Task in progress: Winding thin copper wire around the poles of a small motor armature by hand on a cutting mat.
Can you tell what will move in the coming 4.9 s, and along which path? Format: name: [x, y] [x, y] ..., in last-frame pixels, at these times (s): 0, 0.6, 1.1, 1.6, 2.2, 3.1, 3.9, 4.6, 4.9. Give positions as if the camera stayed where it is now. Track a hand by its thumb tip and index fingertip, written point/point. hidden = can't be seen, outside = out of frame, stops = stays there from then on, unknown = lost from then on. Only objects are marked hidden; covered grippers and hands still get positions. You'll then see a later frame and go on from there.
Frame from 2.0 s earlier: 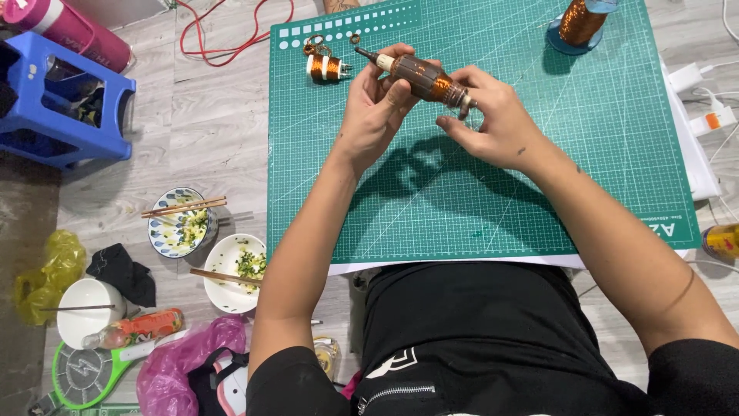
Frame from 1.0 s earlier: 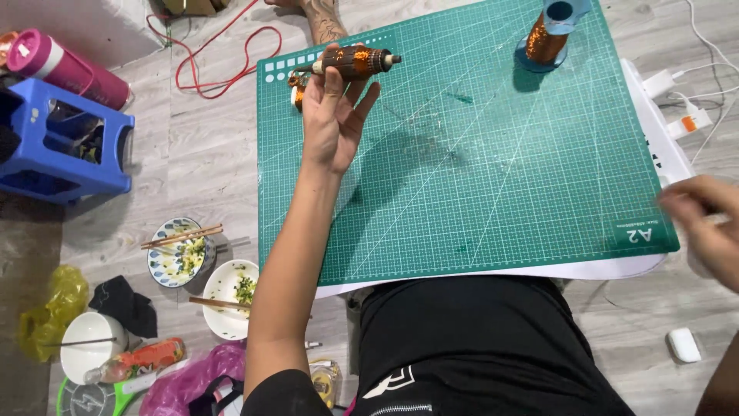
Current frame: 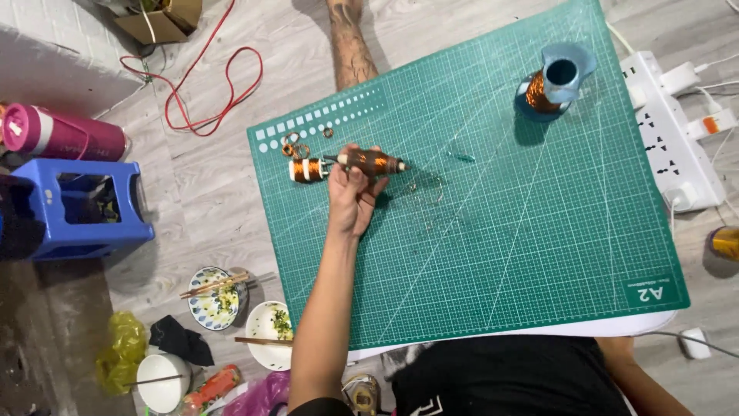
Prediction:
copper-wound motor armature: [367, 162] [351, 153] [356, 147] [351, 148] [353, 155] [345, 153] [222, 119] [16, 153] outside
thin copper wire strand: [430, 187] [430, 187] [430, 187] [430, 187] [430, 187] hidden [408, 200] [496, 125] [555, 122]
left hand: [355, 168]/[353, 147] [339, 158]/[336, 144] [344, 154]/[342, 137] [339, 155]/[339, 140] [340, 162]/[340, 144] [334, 164]/[321, 141] [209, 138]/[196, 115] [7, 187]/[9, 165] outside
right hand: [564, 297]/[557, 290] [551, 347]/[552, 344] [569, 201]/[617, 157] [551, 146]/[577, 115] [551, 152]/[577, 122] [375, 195]/[362, 116] [403, 191]/[394, 187] [500, 115]/[492, 117] [558, 113]/[552, 119]

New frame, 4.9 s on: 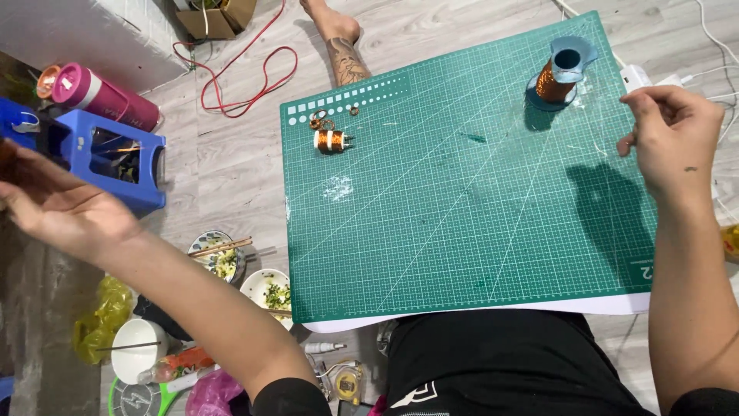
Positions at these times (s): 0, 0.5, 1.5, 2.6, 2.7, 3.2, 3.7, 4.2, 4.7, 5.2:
copper-wound motor armature: [6, 162] [110, 120] [419, 131] [443, 201] [443, 199] [453, 199] [368, 138] [410, 170] [435, 193] [420, 167]
thin copper wire strand: [621, 102] [624, 140] [438, 159] [461, 141] [463, 137] [466, 134] [431, 176] [438, 178] [447, 165] [440, 169]
left hand: outside [97, 152]/[84, 126] [428, 141]/[410, 114] [431, 211]/[430, 189] [434, 210]/[429, 191] [446, 212]/[446, 179] [353, 144]/[378, 150] [410, 178]/[404, 177] [431, 207]/[429, 179] [420, 177]/[407, 154]
right hand: [634, 92]/[625, 99] [634, 139]/[638, 138] [448, 161]/[438, 160] [467, 140]/[460, 138] [469, 135]/[462, 133] [472, 133]/[469, 133] [450, 178]/[444, 180] [453, 170]/[436, 177] [455, 176]/[449, 171] [449, 172]/[439, 168]

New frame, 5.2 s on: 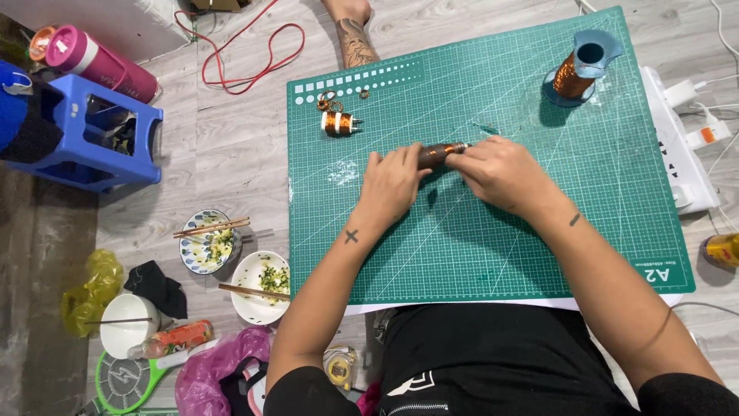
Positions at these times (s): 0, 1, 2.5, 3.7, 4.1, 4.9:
copper-wound motor armature: [431, 156] [415, 146] [399, 134] [393, 133] [390, 132] [385, 130]
thin copper wire strand: [450, 159] [447, 157] [450, 146] [467, 129] [445, 172] [472, 136]
left hand: [430, 166]/[418, 142] [416, 158]/[422, 132] [405, 149]/[406, 135] [399, 144]/[405, 137] [397, 142]/[401, 136] [391, 139]/[396, 132]
right hand: [461, 162]/[450, 157] [455, 157]/[446, 157] [459, 150]/[448, 132] [484, 130]/[467, 123] [451, 183]/[444, 161] [471, 148]/[475, 130]

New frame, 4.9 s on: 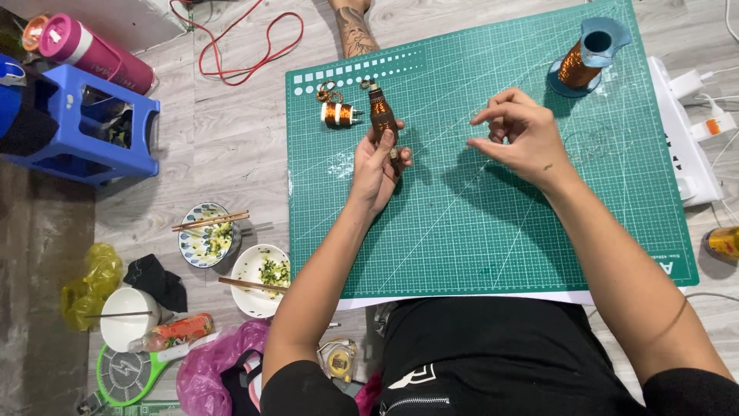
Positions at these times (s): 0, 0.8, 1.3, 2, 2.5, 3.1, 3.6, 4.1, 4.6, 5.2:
copper-wound motor armature: [382, 120] [383, 120] [381, 120] [382, 120] [384, 120] [383, 120] [386, 120] [404, 131] [409, 135] [413, 136]
thin copper wire strand: [471, 125] [472, 120] [469, 122] [480, 115] [487, 112] [483, 119] [483, 121] [490, 121] [466, 142] [456, 147]
left hand: [389, 129]/[394, 122] [389, 129]/[394, 123] [387, 128]/[390, 123] [389, 128]/[392, 123] [391, 129]/[394, 123] [388, 130]/[394, 123] [391, 130]/[395, 123] [413, 142]/[414, 124] [418, 146]/[420, 127] [421, 147]/[426, 132]
right hand: [470, 138]/[474, 119] [479, 129]/[473, 114] [487, 118]/[472, 118] [504, 113]/[487, 107] [506, 102]/[490, 106] [496, 111]/[490, 112] [521, 92]/[526, 119] [491, 113]/[517, 128] [468, 140]/[499, 145] [462, 152]/[490, 154]

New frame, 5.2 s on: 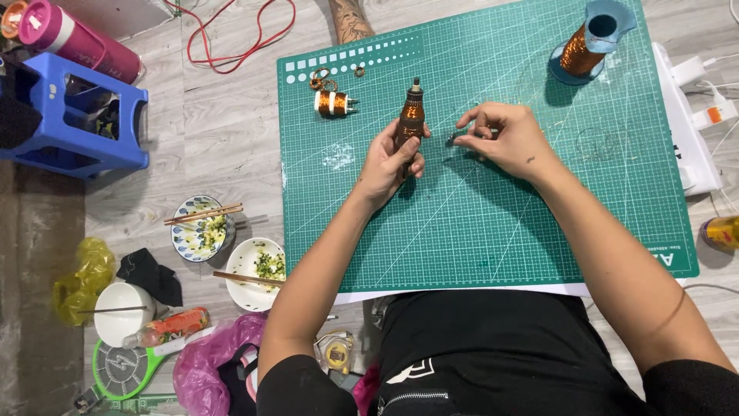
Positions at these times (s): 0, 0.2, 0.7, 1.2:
thin copper wire strand: [455, 135] [449, 142] [456, 135] [476, 107]
left hand: [418, 136]/[423, 120] [420, 138]/[426, 121] [431, 146]/[434, 138] [424, 139]/[426, 136]
right hand: [461, 140]/[490, 143] [458, 150]/[484, 148] [461, 139]/[448, 105] [486, 106]/[476, 100]

